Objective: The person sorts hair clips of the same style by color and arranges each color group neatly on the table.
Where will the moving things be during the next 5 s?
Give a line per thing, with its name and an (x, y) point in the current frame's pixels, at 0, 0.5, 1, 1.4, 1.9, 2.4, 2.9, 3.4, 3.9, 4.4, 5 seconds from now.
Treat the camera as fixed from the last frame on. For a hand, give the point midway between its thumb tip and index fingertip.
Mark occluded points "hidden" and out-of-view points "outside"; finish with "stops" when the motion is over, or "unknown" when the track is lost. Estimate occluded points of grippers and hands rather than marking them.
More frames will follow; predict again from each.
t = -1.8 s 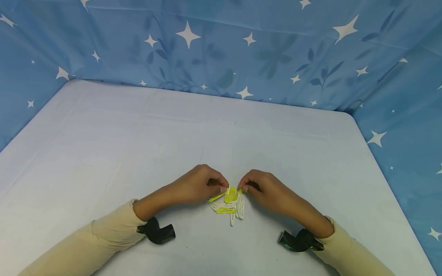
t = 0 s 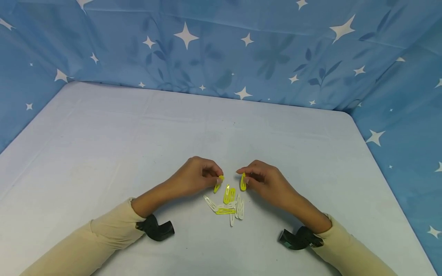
yellow hair clip: (218, 184) (217, 179) (217, 165) (217, 152) (218, 141) (220, 134) stops
yellow hair clip: (243, 182) (243, 181) (246, 170) (243, 156) (241, 147) (236, 141) (231, 133) (228, 133) stops
left hand: (224, 181) (223, 175) (222, 162) (221, 148) (222, 138) (223, 130) (223, 127) (222, 127) (222, 127) (222, 127) (224, 132)
right hand: (245, 178) (245, 177) (248, 165) (246, 151) (245, 141) (239, 135) (235, 128) stops

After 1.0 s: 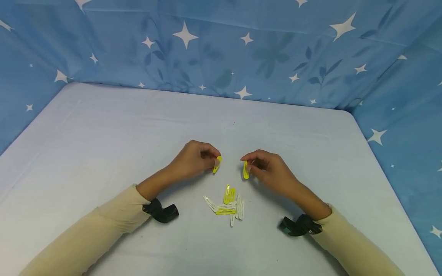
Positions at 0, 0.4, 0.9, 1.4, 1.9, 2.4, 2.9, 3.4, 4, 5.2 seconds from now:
yellow hair clip: (217, 165) (217, 152) (218, 141) (220, 134) stops
yellow hair clip: (246, 170) (243, 155) (241, 146) (236, 141) (231, 133) (228, 133) stops
left hand: (221, 161) (221, 148) (222, 137) (223, 130) (222, 127) (222, 127) (222, 126) (222, 126) (224, 132) (224, 133)
right hand: (248, 165) (246, 151) (245, 141) (239, 135) (235, 128) (232, 128) stops

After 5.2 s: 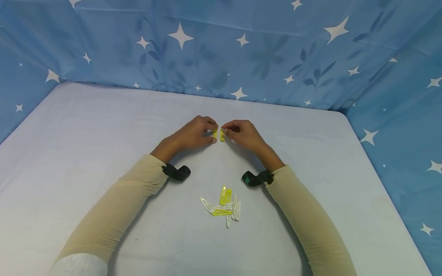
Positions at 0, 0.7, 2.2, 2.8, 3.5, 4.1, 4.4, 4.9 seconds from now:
right hand: (227, 129) (227, 130) (233, 133) (231, 149) (233, 172) (233, 185) (233, 188) (232, 192)

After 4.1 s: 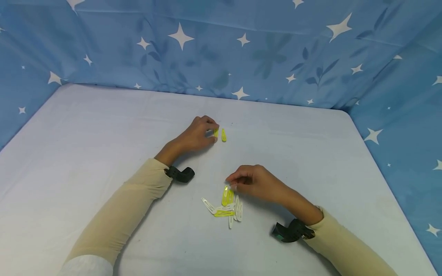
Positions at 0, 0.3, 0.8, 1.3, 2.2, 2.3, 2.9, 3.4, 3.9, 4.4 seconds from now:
yellow hair clip: (231, 196) (231, 196) (231, 196) (230, 197) (237, 187) (237, 187) (236, 188) (236, 180) (236, 165) (236, 151)
right hand: (234, 186) (234, 189) (233, 193) (232, 195) (234, 182) (234, 182) (235, 183) (235, 175) (236, 160) (239, 146)

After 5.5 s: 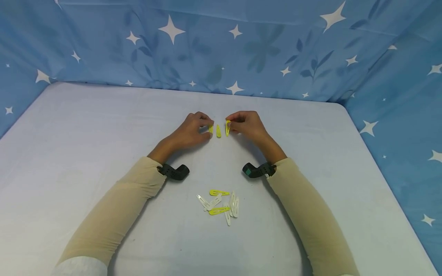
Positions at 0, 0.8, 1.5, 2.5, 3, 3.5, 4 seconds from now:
right hand: (231, 122) (230, 123) (229, 122) (224, 123) (220, 146) (218, 164) (216, 179)

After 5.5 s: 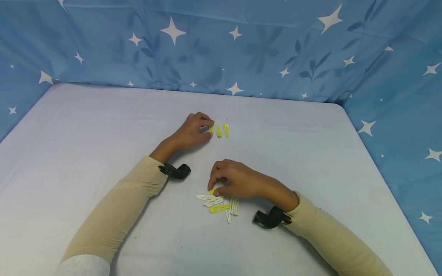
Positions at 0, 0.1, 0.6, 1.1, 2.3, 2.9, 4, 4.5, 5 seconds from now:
yellow hair clip: (216, 192) (216, 192) (216, 186) (218, 180) (225, 167) (231, 152) (237, 132) (234, 130) (233, 130)
right hand: (216, 193) (216, 194) (217, 186) (218, 182) (225, 162) (232, 148) (239, 126) stops

